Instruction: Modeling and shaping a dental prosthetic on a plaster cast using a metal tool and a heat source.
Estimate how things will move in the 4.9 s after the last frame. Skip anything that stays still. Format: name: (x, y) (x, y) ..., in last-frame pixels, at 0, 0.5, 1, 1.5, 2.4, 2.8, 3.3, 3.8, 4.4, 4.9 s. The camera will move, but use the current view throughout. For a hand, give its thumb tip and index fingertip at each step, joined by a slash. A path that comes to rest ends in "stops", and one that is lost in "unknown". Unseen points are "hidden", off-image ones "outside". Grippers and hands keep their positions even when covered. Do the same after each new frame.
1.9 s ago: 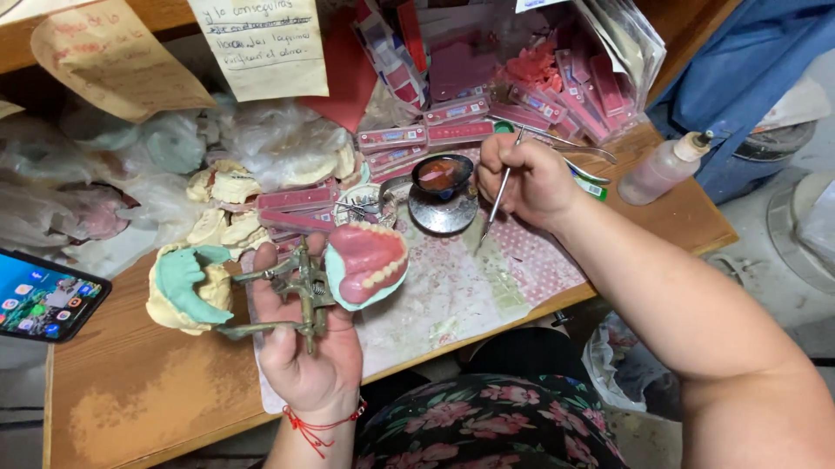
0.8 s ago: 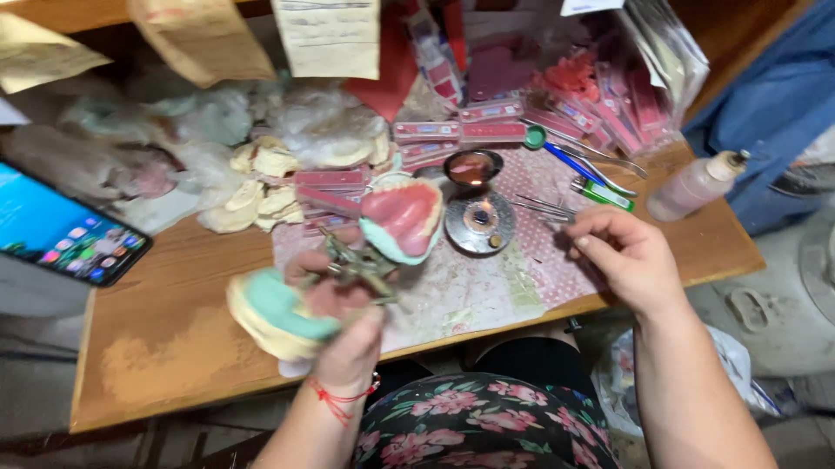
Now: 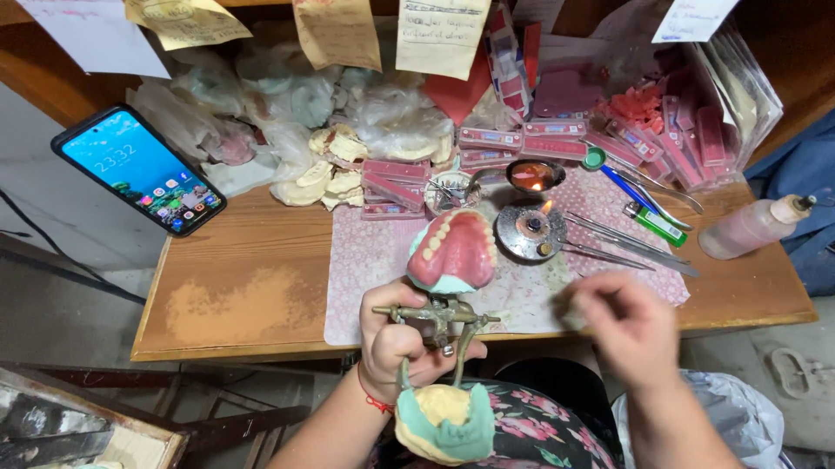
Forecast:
metal articulator with plaster casts and wax denture: (444, 323) (432, 303) (434, 303) (419, 285) (419, 252) (426, 263) (436, 273) (446, 283) stops
small metal wax spoon tool: (608, 232) (608, 232) (608, 232) (608, 232) (652, 228) (622, 196) (627, 198) (579, 263) (586, 257) (640, 220)
left hand: (478, 351)/(422, 344) (430, 308)/(431, 329) (421, 314)/(380, 308) (394, 284)/(387, 275) (400, 221)/(409, 220) (412, 233)/(426, 229) (434, 243)/(439, 236) (446, 249)/(451, 243) stops
right hand: (580, 299)/(577, 293) (487, 431)/(456, 340) (505, 402)/(463, 340) (476, 408)/(446, 336) (625, 230)/(647, 218) (635, 193)/(618, 188) (645, 199)/(636, 195) (595, 270)/(586, 266) (601, 266)/(591, 259) (654, 223)/(645, 219)

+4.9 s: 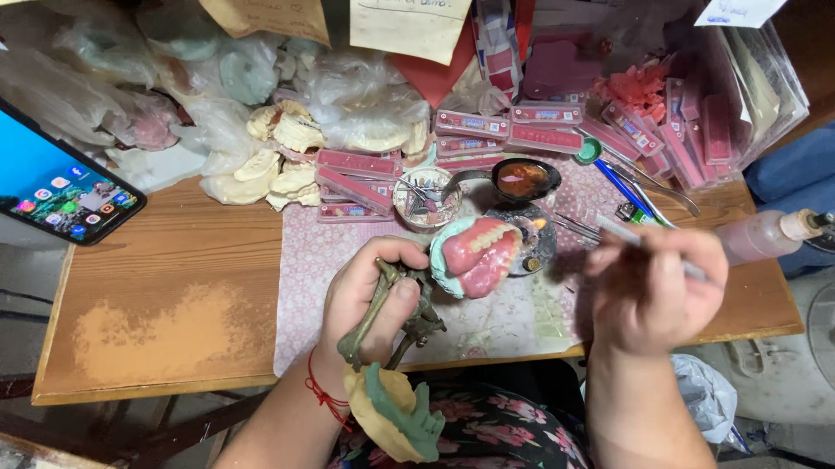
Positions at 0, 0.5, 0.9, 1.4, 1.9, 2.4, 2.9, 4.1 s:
small metal wax spoon tool: (646, 244) (614, 217) (585, 274) (581, 282) (577, 295) (613, 220) (624, 254) (569, 298)
left hand: (413, 284)/(420, 266) (408, 275)/(413, 254) (409, 275)/(417, 255) (410, 281)/(418, 257) (410, 279)/(416, 256) (401, 270)/(408, 248) (407, 271)/(412, 249) (406, 271)/(415, 252)
right hand: (664, 252)/(652, 244) (628, 218)/(619, 209) (609, 291)/(601, 278) (600, 302)/(589, 285) (595, 310)/(581, 299) (628, 223)/(621, 215) (646, 270)/(635, 259) (582, 318)/(565, 305)

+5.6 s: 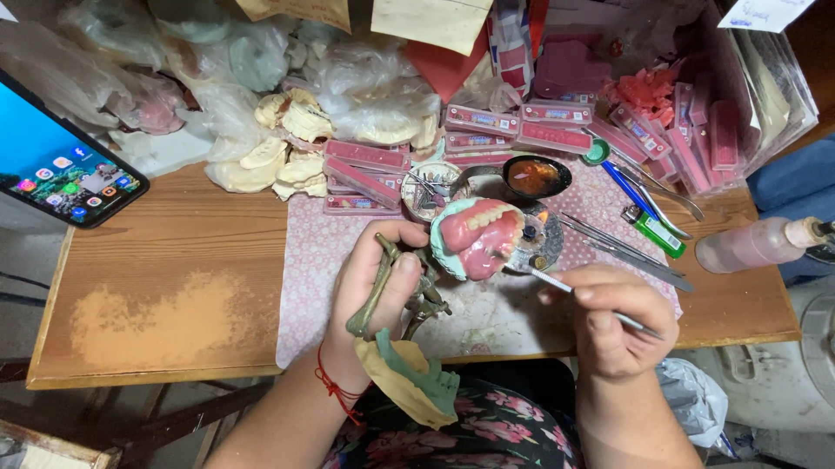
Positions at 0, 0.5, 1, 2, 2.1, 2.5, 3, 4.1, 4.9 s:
small metal wax spoon tool: (581, 294) (585, 302) (585, 287) (561, 296) (565, 288) (552, 305) (562, 313) (642, 233) (643, 252)
left hand: (407, 255)/(418, 242) (401, 257)/(414, 243) (411, 258)/(417, 240) (409, 255)/(421, 240) (410, 256)/(420, 241) (412, 255)/(422, 241) (407, 253)/(419, 239) (409, 271)/(415, 248) (392, 268)/(395, 245)
right hand: (593, 316)/(575, 302) (603, 324)/(586, 309) (603, 308)/(591, 296) (565, 319)/(551, 303) (576, 314)/(559, 294) (566, 332)/(547, 312) (576, 338)/(552, 320) (653, 249)/(643, 233) (645, 258)/(633, 249)

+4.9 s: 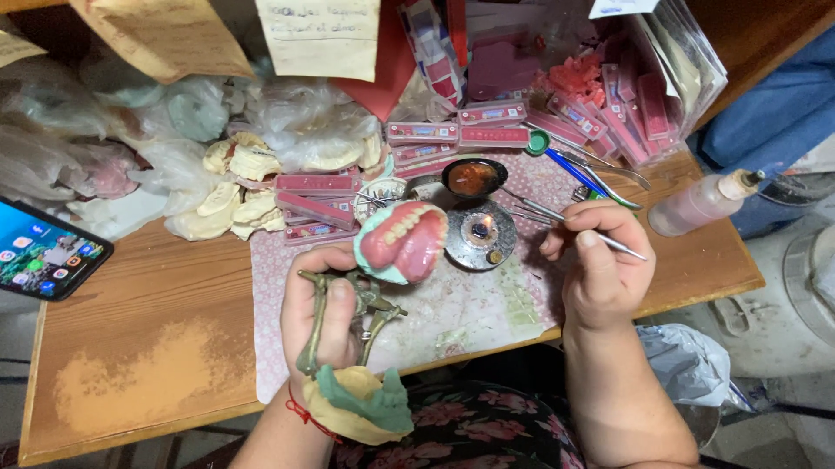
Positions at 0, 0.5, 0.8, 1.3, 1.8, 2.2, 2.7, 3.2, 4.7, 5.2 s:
metal articulator with plaster casts and wax denture: (365, 306) (309, 288) (266, 284) (338, 321) (366, 353) (388, 365) (412, 394) (400, 329) (382, 328) (383, 330)
small metal wax spoon tool: (581, 228) (562, 223) (548, 219) (558, 221) stops
translucent plastic torch bottle: (701, 203) (701, 203) (701, 203) (701, 203) (701, 203) (701, 203) (701, 203) (701, 203) (584, 272) (477, 332)
left hand: (344, 285)/(347, 262) (272, 266)/(277, 242) (236, 267)/(218, 232) (315, 316)/(267, 265) (365, 353)/(322, 294) (340, 359)/(336, 327) (337, 414)/(365, 380) (406, 397)/(364, 285) (375, 376)/(364, 280) (374, 377)/(361, 282)
right hand: (584, 233)/(575, 226) (577, 248)/(577, 243) (561, 244)/(552, 241) (431, 451)/(382, 340) (445, 435)/(392, 358) (448, 442)/(395, 339) (470, 454)/(394, 412) (413, 385)/(416, 310) (572, 314)/(596, 260) (478, 377)/(473, 310)

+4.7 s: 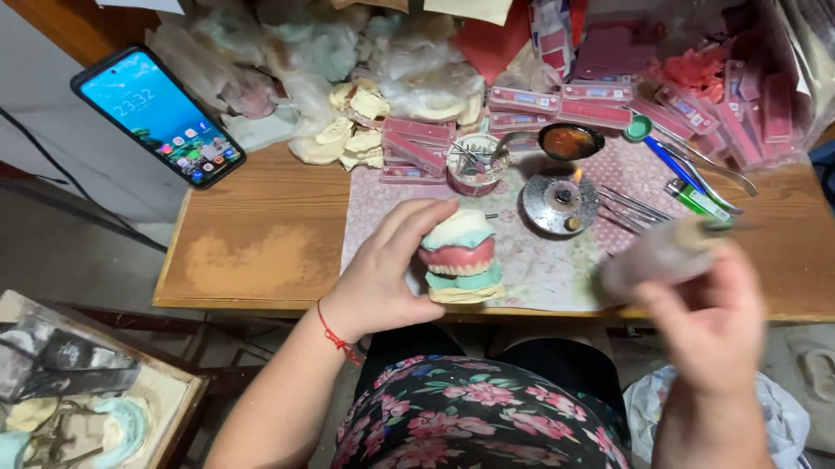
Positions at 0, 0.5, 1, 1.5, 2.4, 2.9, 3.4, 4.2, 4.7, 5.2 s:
metal articulator with plaster casts and wax denture: (459, 255) (460, 257) (454, 267) (458, 268) (439, 261) (440, 258) (443, 258) (446, 250) stops
small metal wax spoon tool: (631, 205) (631, 205) (631, 205) (631, 205) (631, 205) (631, 205) (654, 195) stops
long double-ended metal carver: (642, 212) (642, 212) (642, 212) (642, 212) (642, 212) (642, 212) (697, 220) (587, 255) (583, 264) (580, 262)
translucent plastic torch bottle: (663, 258) (541, 288) (538, 293) (543, 290) (816, 254) stops
left hand: (442, 299)/(455, 206) (441, 299)/(452, 207) (459, 315)/(443, 222) (462, 319)/(447, 227) (435, 319)/(420, 221) (438, 320)/(421, 214) (442, 318)/(424, 215) (449, 310)/(429, 209) stops
right hand: (643, 292)/(680, 244) (538, 320)/(545, 261) (540, 318)/(546, 265) (557, 316)/(567, 265) (713, 246)/(717, 248) (693, 229)/(702, 224) (705, 229)/(703, 211) (516, 255)/(531, 249) (495, 262)/(514, 258) (491, 259)/(510, 255)

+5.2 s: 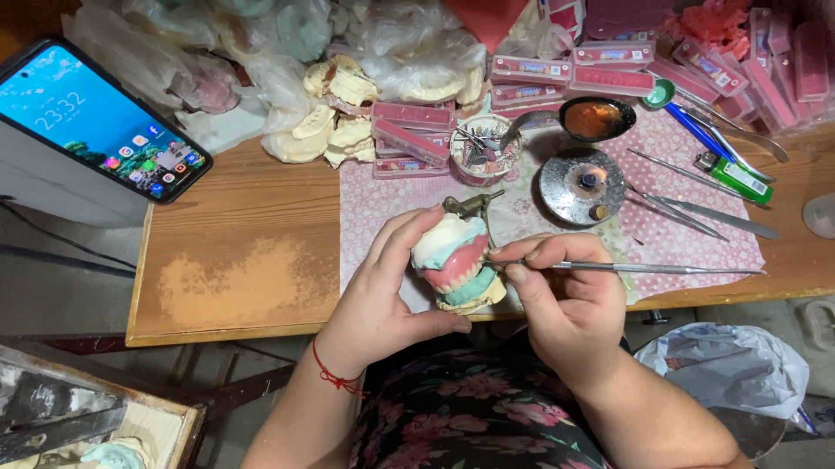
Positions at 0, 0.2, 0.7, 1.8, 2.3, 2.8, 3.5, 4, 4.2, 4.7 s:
long double-ended metal carver: (624, 267) (623, 263) (630, 258) (628, 259) (630, 273) (629, 278) (631, 287) (629, 287) (643, 273) (811, 64)
right hand: (516, 268)/(540, 263) (518, 268)/(538, 262) (520, 268)/(542, 262) (517, 269)/(538, 263) (508, 278)/(530, 272) (508, 286)/(527, 279) (511, 285)/(527, 281) (511, 284)/(523, 282) (519, 285)/(539, 281) (667, 116)/(694, 100)

